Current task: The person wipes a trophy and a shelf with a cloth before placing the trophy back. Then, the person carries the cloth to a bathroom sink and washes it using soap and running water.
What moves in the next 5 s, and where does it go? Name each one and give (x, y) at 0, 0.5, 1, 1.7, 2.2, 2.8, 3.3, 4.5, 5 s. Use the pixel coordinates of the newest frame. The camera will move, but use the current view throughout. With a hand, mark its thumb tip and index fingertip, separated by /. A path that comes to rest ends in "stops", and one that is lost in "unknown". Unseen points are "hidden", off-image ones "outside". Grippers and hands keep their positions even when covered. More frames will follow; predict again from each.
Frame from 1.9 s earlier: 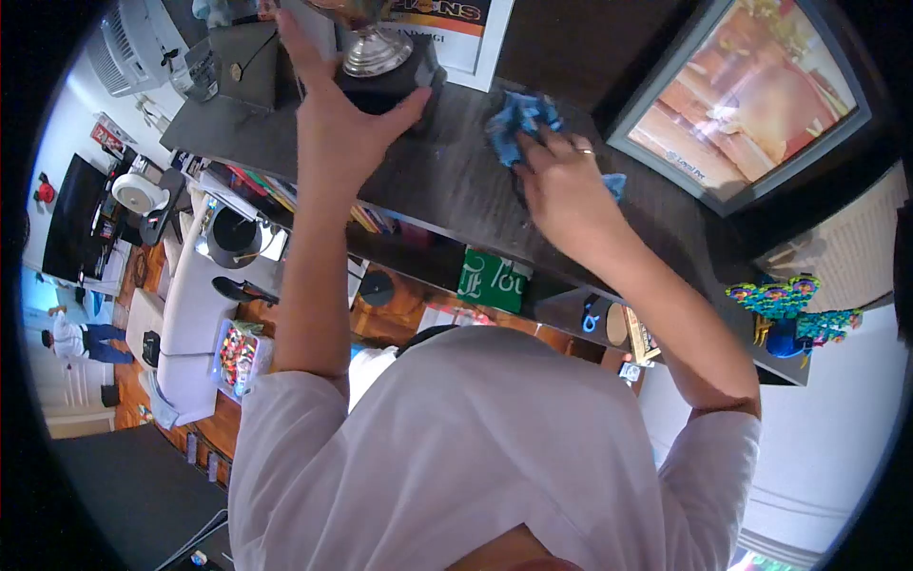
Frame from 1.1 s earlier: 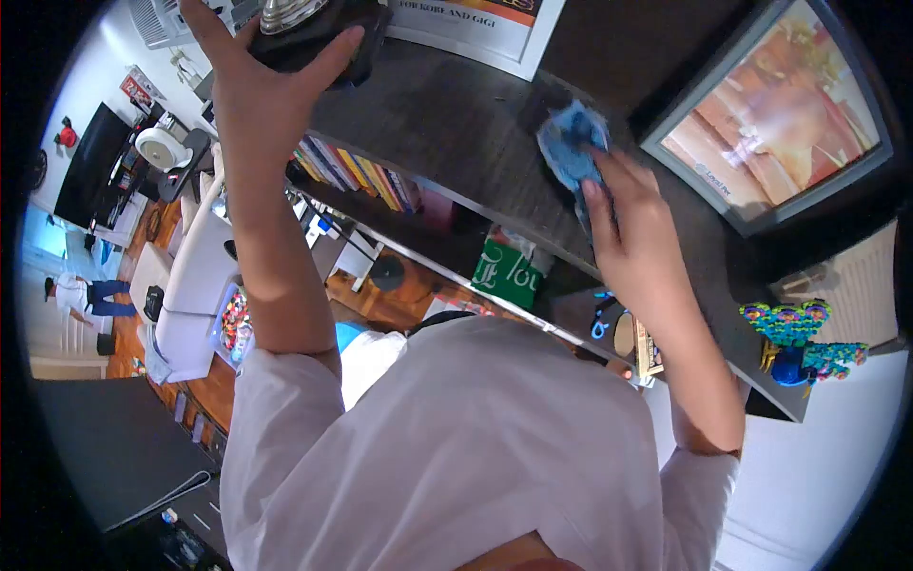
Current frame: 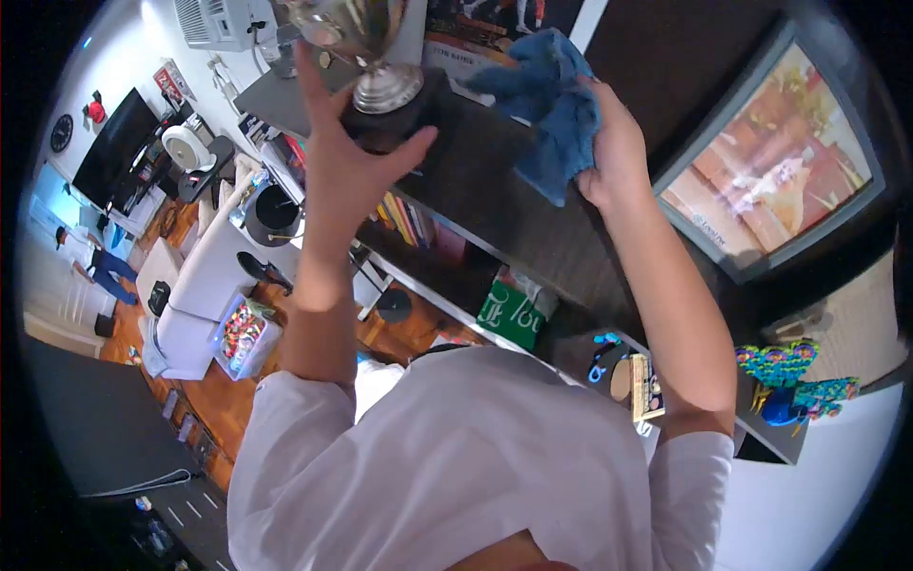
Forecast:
silver trophy with black base: (378, 69) (408, 76) (433, 87) (439, 89) (449, 94) (450, 91) (453, 94) (465, 99) (458, 86)
blue cloth: (551, 106) (484, 109) (459, 139) (514, 144) (474, 146) (481, 142) (489, 137) (492, 149) (447, 144)
left hand: (429, 134)/(300, 51) (451, 153)/(330, 52) (454, 167)/(360, 69) (440, 178)/(389, 55) (465, 174)/(379, 62) (470, 181)/(379, 74) (466, 179)/(391, 58) (451, 180)/(407, 65) (440, 171)/(401, 72)
right hand: (585, 79)/(558, 75) (468, 107)/(475, 90) (461, 173)/(472, 163) (501, 114)/(499, 104) (475, 182)/(480, 157) (486, 175)/(486, 146) (494, 172)/(497, 143) (501, 183)/(499, 151) (437, 163)/(438, 131)

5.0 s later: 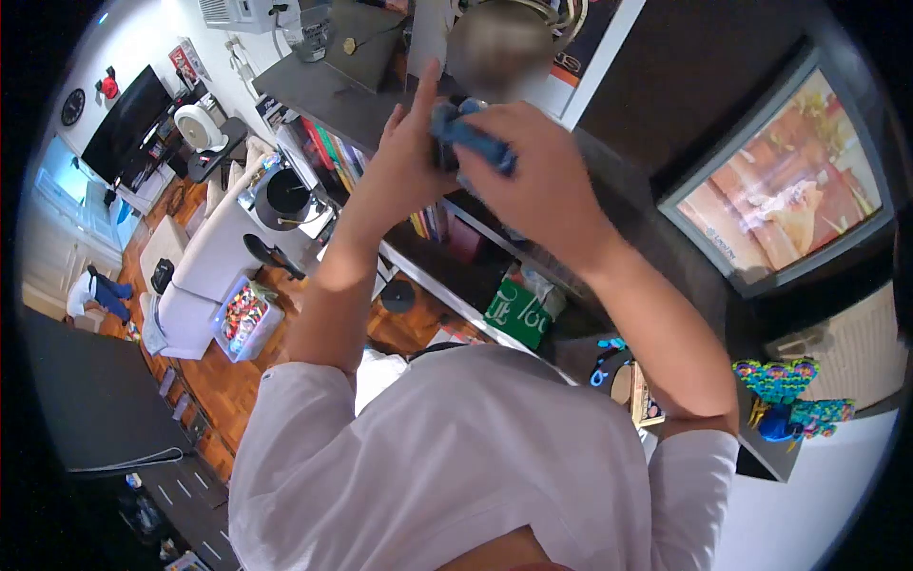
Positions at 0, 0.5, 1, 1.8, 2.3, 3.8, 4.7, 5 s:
silver trophy with black base: (489, 83) (508, 40) (508, 40) (508, 40) (508, 40) (459, 41) (434, 66) (410, 54)
blue cloth: (478, 140) (519, 130) (470, 132) (549, 140) (579, 122) (651, 40) (489, 75) (485, 65)
left hand: (465, 166)/(433, 63) (430, 134)/(439, 111) (329, 103)/(343, 90) (497, 184)/(519, 149) (493, 140)/(505, 103) (475, 84)/(470, 57) (452, 83)/(449, 54) (422, 56)/(434, 36)
right hand: (467, 159)/(470, 126) (559, 89)/(525, 63) (525, 136)/(539, 70) (567, 117)/(539, 115) (572, 109)/(572, 83) (677, 30)/(650, 1) (475, 109)/(487, 89) (494, 117)/(495, 79)

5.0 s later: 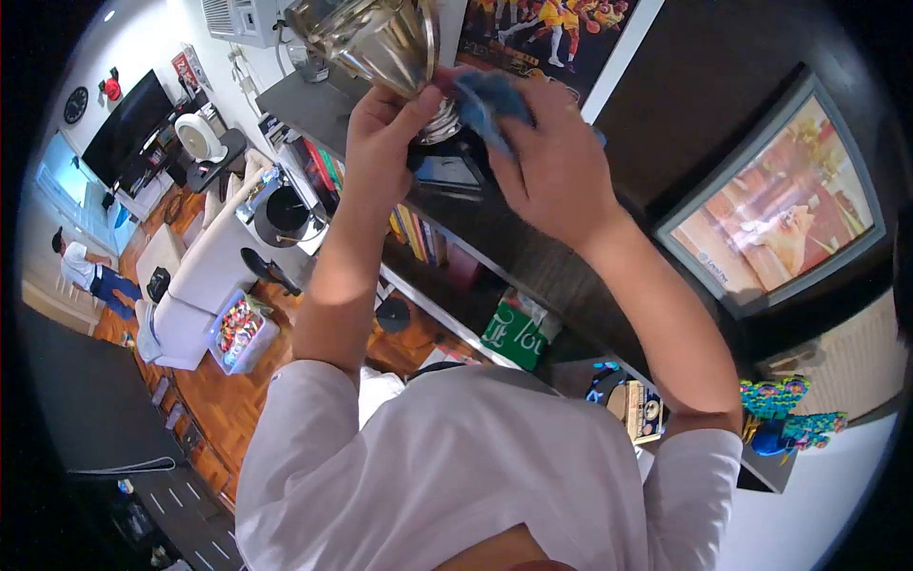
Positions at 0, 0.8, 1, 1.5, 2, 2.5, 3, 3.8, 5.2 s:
silver trophy with black base: (417, 89) (398, 80) (390, 81) (361, 93) (375, 97) (378, 86) (364, 118) (323, 111) (354, 95)
blue cloth: (491, 103) (549, 119) (463, 139) (471, 142) (591, 71) (496, 164) (462, 271) (451, 265) (441, 180)
left hand: (429, 92)/(440, 70) (402, 66)/(420, 62) (395, 70)/(420, 67) (365, 64)/(384, 67) (409, 110)/(398, 79) (364, 106)/(362, 62) (355, 118)/(372, 88) (316, 99)/(327, 76) (398, 87)/(409, 87)
right hand: (497, 154)/(500, 117) (535, 124)/(536, 86) (489, 188)/(471, 145) (500, 184)/(477, 130) (593, 26)/(583, 21) (528, 225)/(495, 108) (444, 219)/(429, 188) (409, 218)/(394, 199) (418, 114)/(429, 121)

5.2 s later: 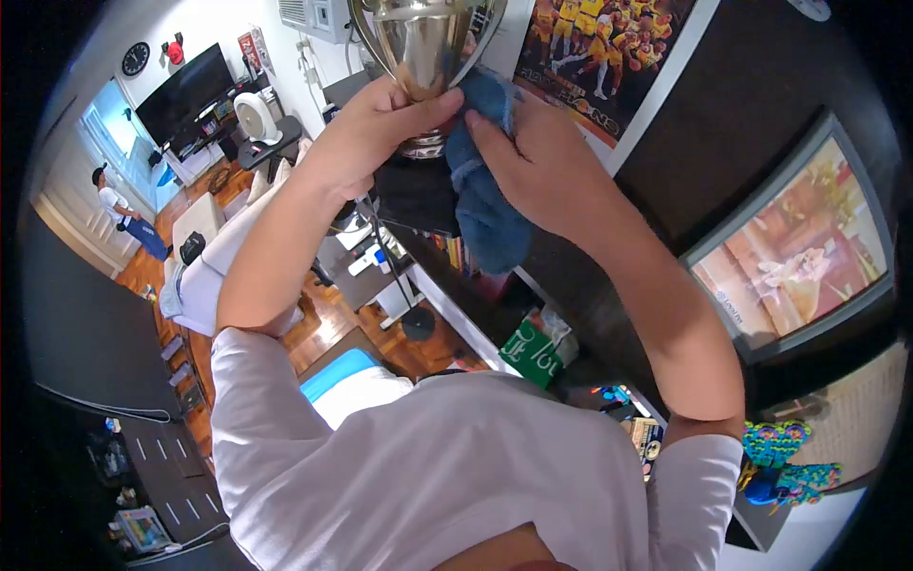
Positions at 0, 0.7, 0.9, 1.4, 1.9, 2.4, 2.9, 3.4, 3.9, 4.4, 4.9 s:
silver trophy with black base: (424, 97) (404, 57) (432, 24) (424, 45) (400, 54) (396, 56) (414, 24) (443, 36) (447, 36) (450, 28) (448, 15)
blue cloth: (485, 178) (529, 138) (517, 107) (550, 82) (463, 91) (500, 82) (534, 51) (559, 59) (513, 79) (472, 215) (488, 172)
left hand: (460, 96)/(468, 98) (408, 25)/(436, 44) outside/(461, 14) (399, 11)/(448, 10) (367, 20)/(414, 12) (350, 21)/(398, 8) outside/(442, 4) outside outside outside outside
right hand: (473, 120)/(482, 129) (539, 182)/(526, 126) (521, 148)/(504, 99) (535, 117)/(532, 33) (476, 141)/(437, 62) (500, 119)/(491, 44) (527, 73)/(524, 28) (556, 77)/(534, 9) (524, 115)/(508, 71) (496, 244)/(475, 222) (506, 203)/(493, 171)

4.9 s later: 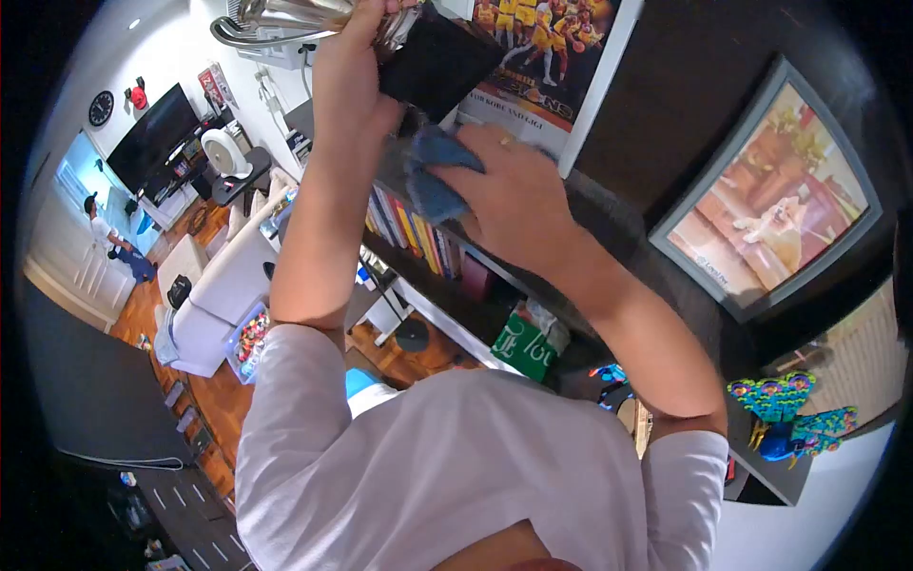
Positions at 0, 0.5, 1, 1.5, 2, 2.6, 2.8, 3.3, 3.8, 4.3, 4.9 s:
silver trophy with black base: (382, 29) (339, 43) (321, 46) (326, 61) (312, 65) (250, 125) (274, 130) (268, 120) (276, 123) (221, 136) (208, 144)
blue cloth: (439, 171) (491, 98) (485, 104) (445, 91) (455, 65) (486, 73) (338, 126) (425, 98) (351, 201) (330, 208) (340, 143)
left hand: outside/(387, 5) (312, 12)/(341, 23) (287, 23)/(317, 25) (283, 33)/(329, 31) (284, 36)/(324, 29) (201, 122)/(260, 41) (250, 114)/(319, 9) (236, 131)/(260, 39) (263, 136)/(303, 52) (209, 150)/(263, 52) (197, 170)/(216, 73)
right hand: (462, 199)/(444, 170) (502, 121)/(513, 56) (490, 77)/(497, 62) (455, 74)/(474, 50) (449, 69)/(451, 18) (494, 64)/(487, 16) (383, 148)/(336, 93) (435, 138)/(413, 83) (411, 214)/(344, 182) (364, 238)/(316, 235) (390, 160)/(350, 118)

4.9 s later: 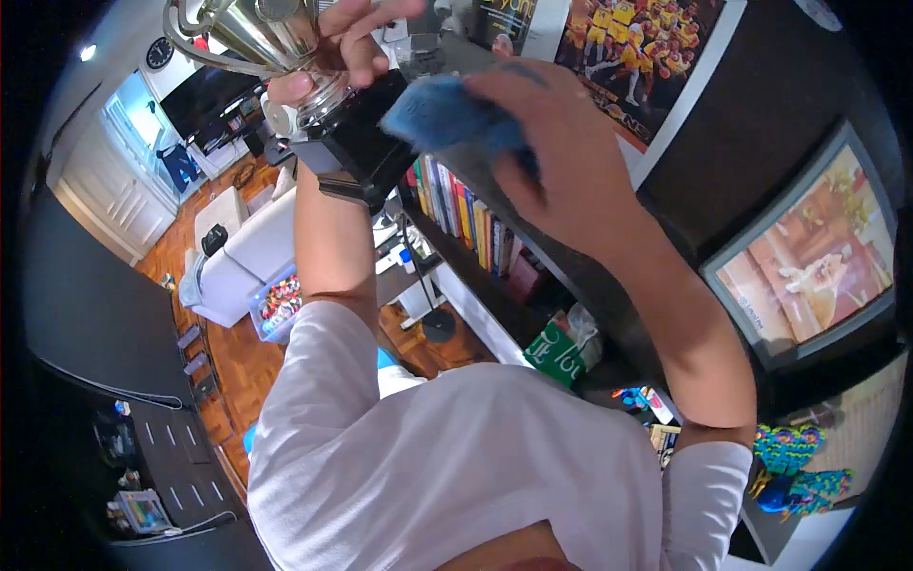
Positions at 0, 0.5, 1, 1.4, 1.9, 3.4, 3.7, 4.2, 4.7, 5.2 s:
silver trophy with black base: (314, 83) (339, 66) (382, 39) (392, 48) (698, 215) (761, 343) stops
blue cloth: (454, 114) (416, 221) (529, 104) (485, 204) (461, 268) (497, 330) (506, 299) (515, 319) hidden hidden
left hand: (292, 107)/(343, 11) (322, 63)/(355, 17) (366, 2)/outside (372, 6)/(407, 4) (711, 206)/(717, 181) (681, 341)/(672, 330) (680, 289)/(658, 269) (594, 293)/(583, 283) (639, 414)/(697, 396) (627, 370)/(669, 335)
right hand: (496, 143)/(473, 93) (460, 231)/(427, 211) (539, 71)/(568, 37) (489, 200)/(501, 160) (474, 294)/(469, 255) (487, 317)/(490, 271) (510, 325)/(512, 282) (509, 321)/(516, 288) (490, 332)/(491, 304) (488, 330)/(487, 302)

